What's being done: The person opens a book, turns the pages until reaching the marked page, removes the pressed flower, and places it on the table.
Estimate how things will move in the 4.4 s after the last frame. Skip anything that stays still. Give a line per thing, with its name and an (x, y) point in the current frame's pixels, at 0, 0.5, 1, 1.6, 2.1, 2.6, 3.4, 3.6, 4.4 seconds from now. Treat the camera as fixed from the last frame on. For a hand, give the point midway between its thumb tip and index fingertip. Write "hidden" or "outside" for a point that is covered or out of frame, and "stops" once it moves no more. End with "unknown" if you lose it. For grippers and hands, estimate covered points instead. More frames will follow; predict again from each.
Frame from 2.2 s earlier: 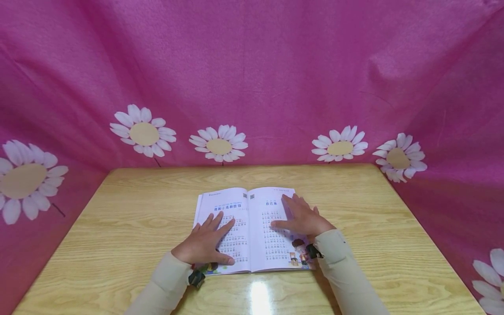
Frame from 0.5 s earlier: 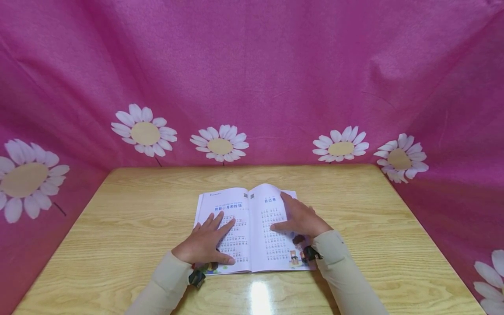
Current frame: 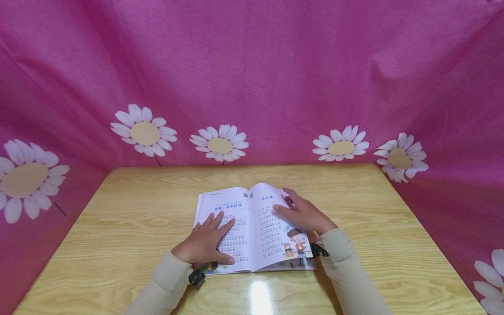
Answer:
right hand: (280, 195) (292, 188) (288, 184) (248, 225) (243, 230) (243, 230) (247, 227) (249, 223) (275, 205)

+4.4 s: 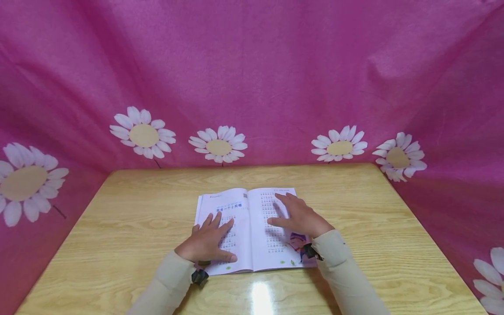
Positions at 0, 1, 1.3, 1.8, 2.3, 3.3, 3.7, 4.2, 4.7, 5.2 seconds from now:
right hand: (274, 206) (281, 209) stops

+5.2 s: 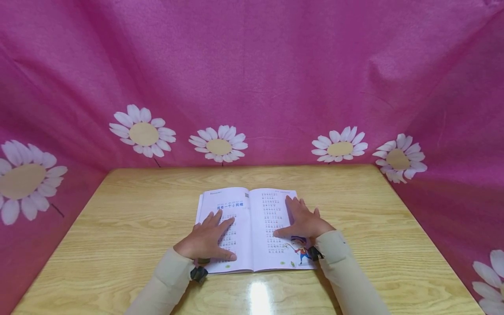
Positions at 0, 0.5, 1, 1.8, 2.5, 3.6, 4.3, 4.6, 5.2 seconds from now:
right hand: (282, 211) (282, 211) (279, 204) (293, 184) (266, 216) (242, 225) stops

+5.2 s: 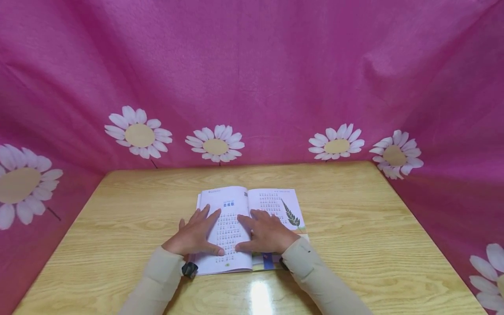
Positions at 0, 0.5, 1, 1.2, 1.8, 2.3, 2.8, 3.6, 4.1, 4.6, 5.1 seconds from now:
pressed green fern-like leaf: (291, 215) (291, 215) (291, 215) (291, 215) (291, 215) (289, 215) (286, 218) (292, 214) (317, 207) (332, 207) (333, 207)
right hand: (240, 227) (245, 224) (283, 214) (299, 219) (303, 230) (302, 230) (303, 230) (306, 227) (329, 220) (343, 222) (342, 221)

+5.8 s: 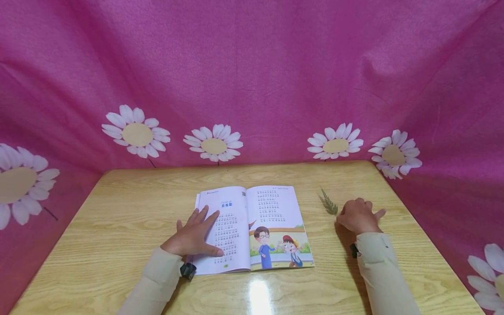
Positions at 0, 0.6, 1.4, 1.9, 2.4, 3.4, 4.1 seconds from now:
children's book with yellow cover: hidden hidden (248, 228) (249, 227) (250, 226) (263, 226) (278, 226)
pressed green fern-like leaf: (329, 205) (319, 208) stops
right hand: (340, 219) (339, 218) (305, 215) (301, 222) (301, 223) (316, 217) (321, 211)

